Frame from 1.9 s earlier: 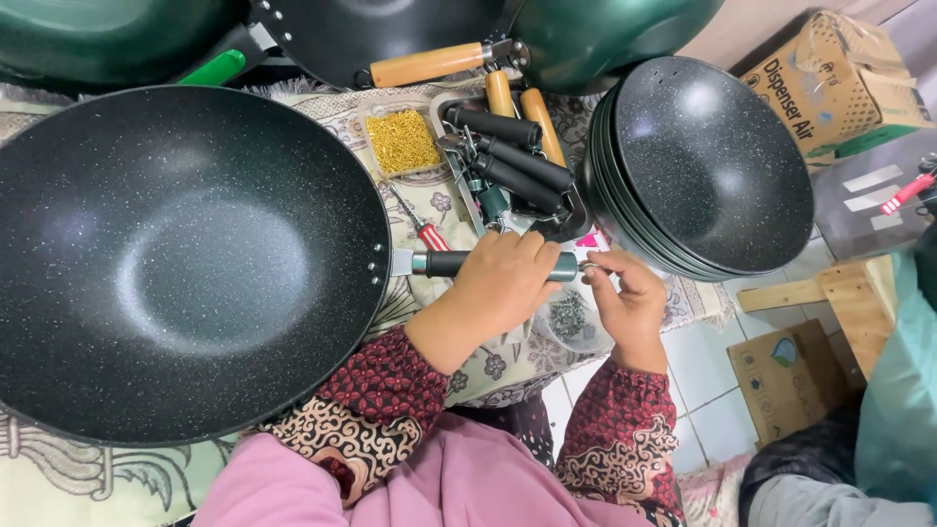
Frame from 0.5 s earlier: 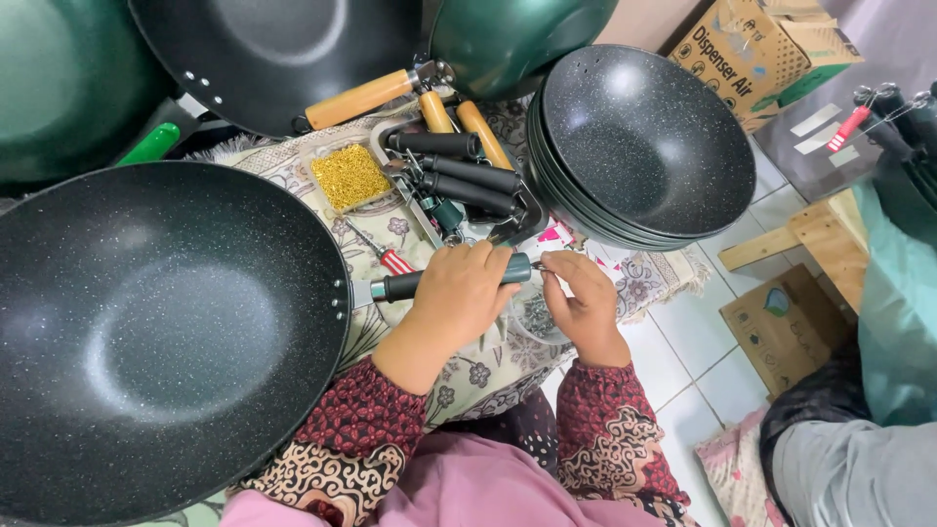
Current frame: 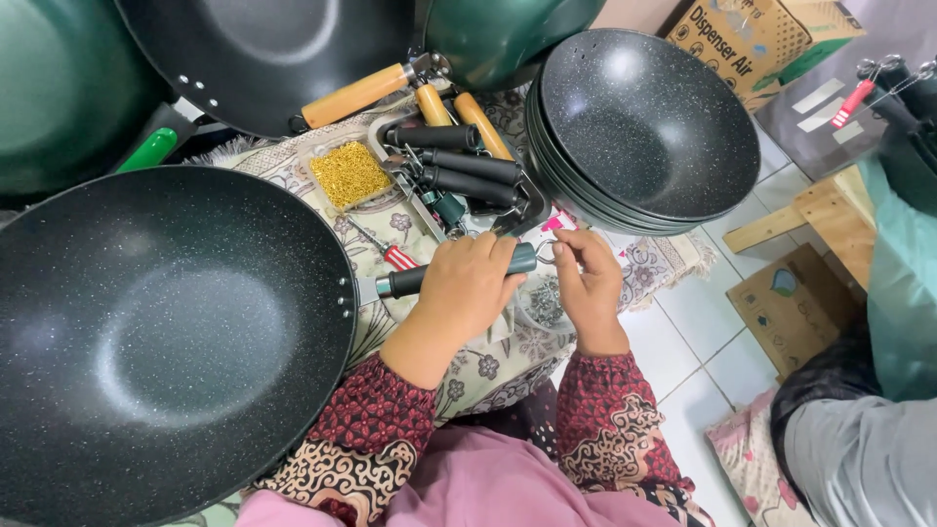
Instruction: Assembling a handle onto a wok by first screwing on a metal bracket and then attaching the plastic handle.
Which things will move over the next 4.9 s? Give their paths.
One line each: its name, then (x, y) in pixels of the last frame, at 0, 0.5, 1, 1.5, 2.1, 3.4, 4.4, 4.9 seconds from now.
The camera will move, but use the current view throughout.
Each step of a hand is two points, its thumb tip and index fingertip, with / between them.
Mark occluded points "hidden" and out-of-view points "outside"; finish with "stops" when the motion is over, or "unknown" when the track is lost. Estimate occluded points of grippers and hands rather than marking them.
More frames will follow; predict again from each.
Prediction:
right hand: (559, 242)/(556, 231) (548, 259)/(547, 248) (555, 261)/(541, 251) (552, 261)/(542, 254) (555, 249)/(552, 242) (547, 257)/(546, 242) (543, 255)/(541, 238) (540, 252)/(537, 240)

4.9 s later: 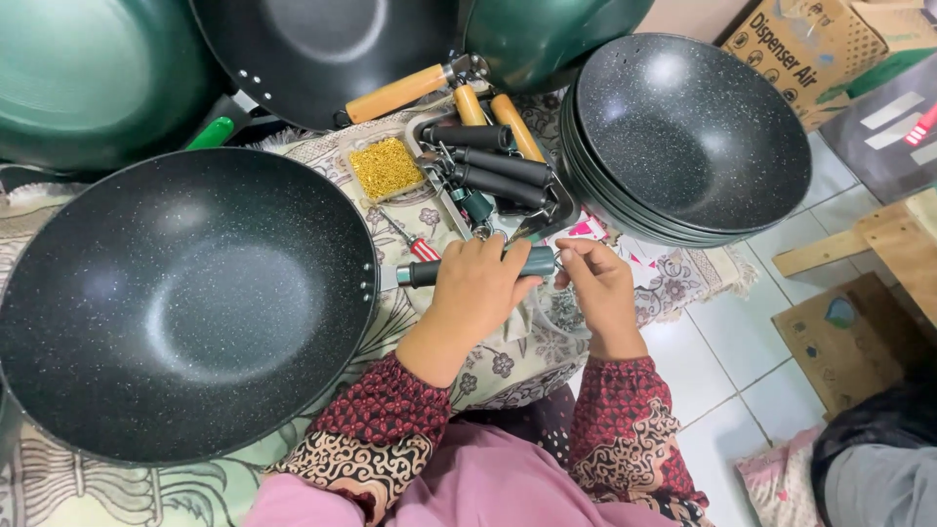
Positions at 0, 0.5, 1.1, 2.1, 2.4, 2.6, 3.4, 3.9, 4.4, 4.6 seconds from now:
black speckled wok with black and green handle: (190, 306) (188, 301) (186, 299) (189, 296) (190, 296) (191, 297) (185, 297) (185, 305) (170, 315) (171, 316)
left hand: (534, 273)/(522, 240) (537, 276)/(524, 243) (537, 279)/(523, 246) (533, 284)/(521, 249) (534, 283)/(521, 248) (534, 284)/(521, 249) (535, 283)/(521, 248) (529, 283)/(517, 248) (470, 287)/(436, 238) (463, 278)/(436, 237)
right hand: (562, 253)/(560, 240) (555, 279)/(557, 253) (561, 278)/(556, 256) (564, 266)/(560, 244) (564, 278)/(561, 263) (570, 272)/(560, 265) (563, 278)/(569, 249) (559, 275)/(537, 256) (546, 255)/(527, 239) (546, 259)/(525, 238)

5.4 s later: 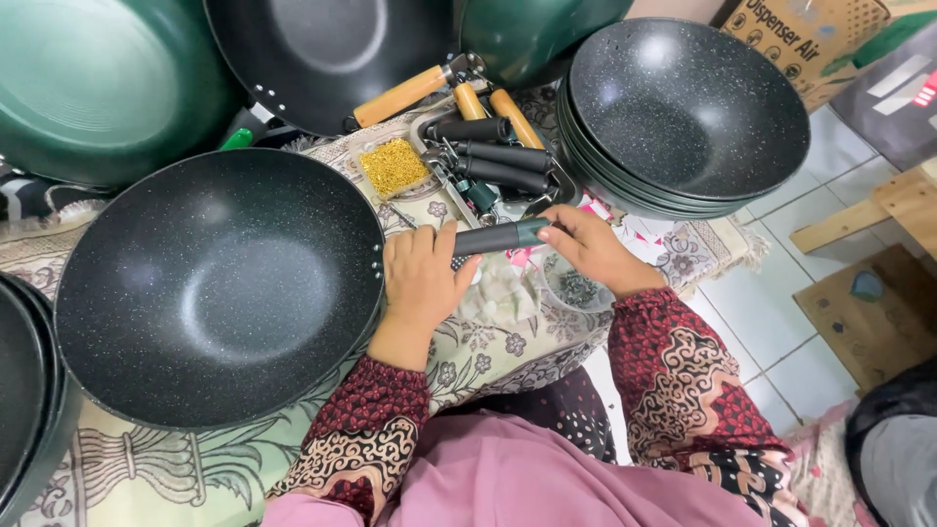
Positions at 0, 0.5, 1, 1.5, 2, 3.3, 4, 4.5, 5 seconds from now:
black speckled wok with black and green handle: (224, 287) (212, 277) stops
clear plastic tub of silver screws: (577, 287) (577, 287) (583, 267) (588, 252) (585, 259) stops
left hand: (483, 253)/(454, 220) (526, 259)/(523, 209) (528, 244)/(518, 208) stops
right hand: (542, 232)/(541, 226) (538, 208)/(541, 229) (554, 203)/(549, 200) (533, 296)/(535, 275) (601, 227)/(590, 224) (561, 231)/(565, 211) (569, 227)/(566, 205) (569, 215)/(567, 204) (562, 231)/(561, 213)

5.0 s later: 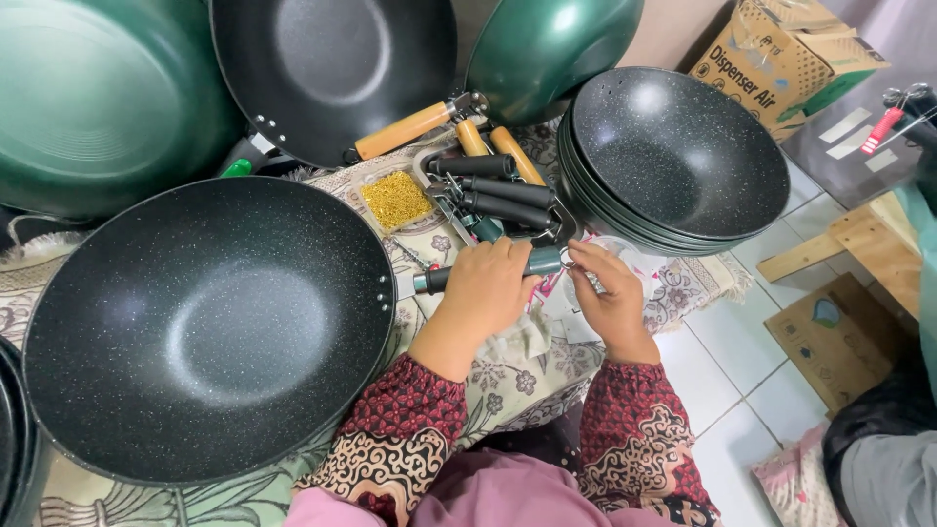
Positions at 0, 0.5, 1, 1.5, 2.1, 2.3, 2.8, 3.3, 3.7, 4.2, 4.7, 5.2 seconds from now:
black speckled wok with black and green handle: (211, 331) (211, 332) (210, 328) (212, 329) (219, 332) (218, 329) (256, 329) stops
metal hanging ring screw: (570, 256) (573, 257) (576, 255) (578, 255) (578, 259) (580, 260) (598, 266) stops
left hand: (533, 277)/(522, 250) (533, 277)/(522, 249) (532, 279)/(522, 248) (532, 278)/(522, 248) (539, 282)/(522, 250) (538, 282)/(520, 252) (523, 314)/(518, 275) (482, 319)/(475, 284) (469, 320)/(468, 278) (473, 317)/(476, 279) (482, 322)/(486, 291) (485, 324)/(487, 289)
right hand: (570, 266)/(570, 249) (568, 265)/(570, 247) (569, 250)/(573, 234) (564, 249)/(570, 227) (563, 248)/(566, 234) (563, 249)/(566, 235) (547, 282)/(565, 249) (540, 286)/(537, 261) (554, 281)/(549, 254) (553, 280)/(538, 264) (571, 268)/(550, 264) (558, 266)/(531, 261)

